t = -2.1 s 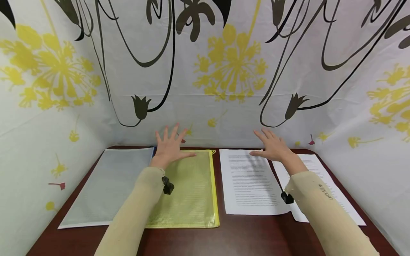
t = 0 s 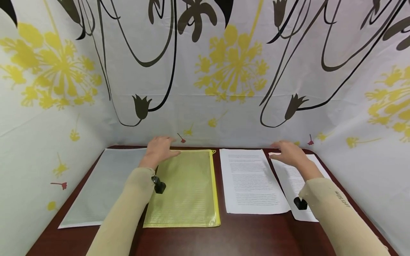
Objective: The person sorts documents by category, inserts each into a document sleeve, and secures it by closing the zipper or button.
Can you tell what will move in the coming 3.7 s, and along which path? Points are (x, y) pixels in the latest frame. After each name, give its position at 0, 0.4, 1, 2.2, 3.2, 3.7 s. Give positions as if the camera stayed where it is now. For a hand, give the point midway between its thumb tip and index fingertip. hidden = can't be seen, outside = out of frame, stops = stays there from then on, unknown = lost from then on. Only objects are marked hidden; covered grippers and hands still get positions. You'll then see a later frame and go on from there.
left hand: (181, 146) (179, 147) (176, 146) (161, 155) (154, 169) (153, 173)
right hand: (274, 152) (279, 154) (288, 158) (306, 168) (328, 175) (335, 179)

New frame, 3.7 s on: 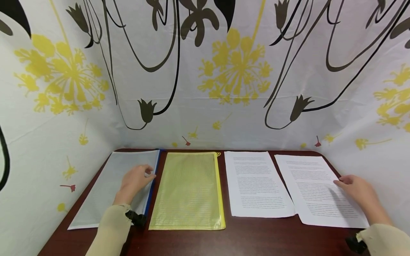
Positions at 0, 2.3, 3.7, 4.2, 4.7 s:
white printed paper document: (313, 188) (323, 185) hidden (301, 156) (279, 158)
left hand: (158, 175) (152, 182) stops
right hand: (344, 182) (362, 194) unknown

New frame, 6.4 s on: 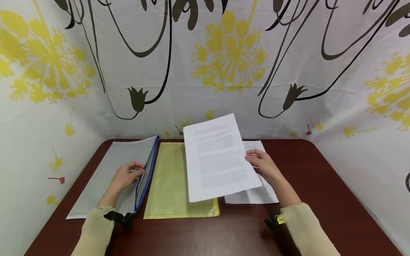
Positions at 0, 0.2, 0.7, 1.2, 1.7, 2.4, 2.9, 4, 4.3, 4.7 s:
white printed paper document: (217, 157) (214, 158) (203, 165) (196, 168) (191, 170) (185, 167) (182, 164) (178, 165) (175, 165) (172, 165)
right hand: (248, 156) (246, 157) (235, 160) (228, 162) (222, 161) (215, 159) (213, 159) (208, 161) (207, 161) (204, 162)

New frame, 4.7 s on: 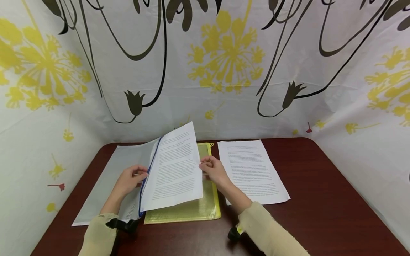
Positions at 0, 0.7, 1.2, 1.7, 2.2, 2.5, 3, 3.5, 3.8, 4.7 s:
white printed paper document: (171, 168) (166, 174) (165, 175) (164, 174) (162, 174) (160, 176) (156, 176) (152, 176) (149, 176) (141, 177)
right hand: (203, 164) (198, 168) (197, 165) (196, 164) (195, 164) (192, 165) (188, 166) (182, 167) (178, 168) (167, 172)

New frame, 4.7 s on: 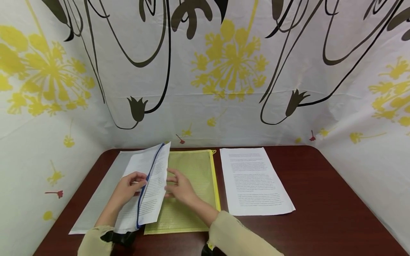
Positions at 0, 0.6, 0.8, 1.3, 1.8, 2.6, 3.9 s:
white printed paper document: (142, 184) (135, 185) (132, 185) (120, 187) (119, 187) (113, 187) (112, 187)
right hand: (169, 179) (163, 178) (161, 178) (153, 181) (157, 180) (173, 157) (175, 152)

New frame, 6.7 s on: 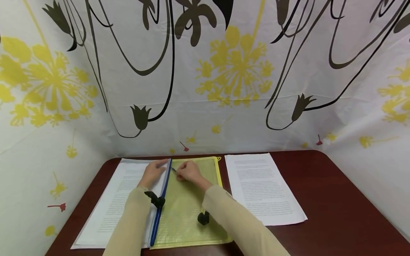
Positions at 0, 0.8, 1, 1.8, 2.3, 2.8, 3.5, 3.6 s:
clear document sleeve with blue zipper: (122, 198) (121, 198) (121, 198) (121, 199) (122, 198) (122, 199) (115, 199) (113, 200)
left hand: (170, 163) (170, 164) (169, 164) (171, 164) (172, 164) (172, 165) (164, 167) (162, 167)
right hand: (181, 174) (178, 190) (176, 196) (170, 230) outside outside (227, 204) (238, 196)

